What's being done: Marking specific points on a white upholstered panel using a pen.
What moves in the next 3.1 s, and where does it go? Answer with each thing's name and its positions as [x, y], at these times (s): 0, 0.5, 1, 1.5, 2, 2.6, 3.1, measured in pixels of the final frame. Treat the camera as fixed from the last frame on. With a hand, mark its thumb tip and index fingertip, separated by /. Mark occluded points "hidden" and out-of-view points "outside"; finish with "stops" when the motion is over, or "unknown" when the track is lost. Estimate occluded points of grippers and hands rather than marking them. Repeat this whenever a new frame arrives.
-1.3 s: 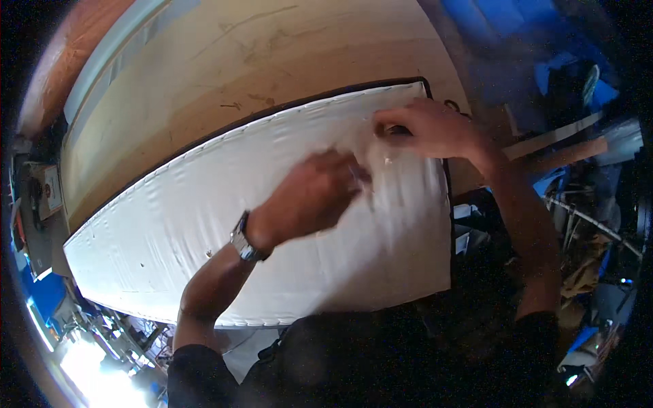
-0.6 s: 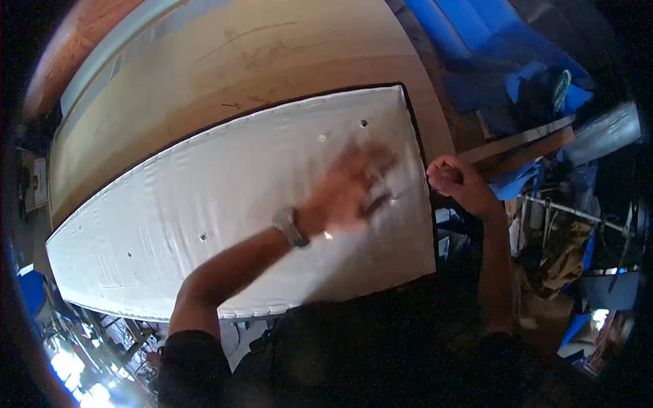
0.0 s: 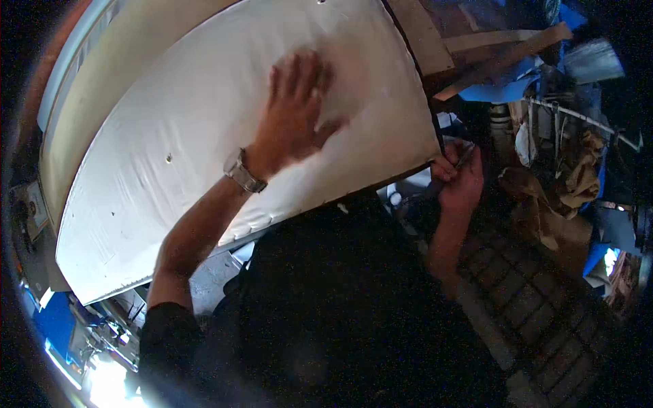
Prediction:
small dark thread snips: [464, 155] [445, 153] [407, 128] [417, 136] [414, 128] [394, 120] [440, 121]
left hand: [345, 121]/[338, 70] [360, 188]/[387, 157] [360, 196]/[383, 165] [362, 197]/[381, 153] [366, 182]/[382, 137] [364, 187]/[381, 149] [372, 186]/[388, 147]
right hand: [477, 149]/[460, 145] [462, 155]/[442, 152] [399, 136]/[413, 126] [405, 145]/[419, 134] [400, 137]/[414, 124] [399, 131]/[405, 115] [424, 126]/[433, 126]

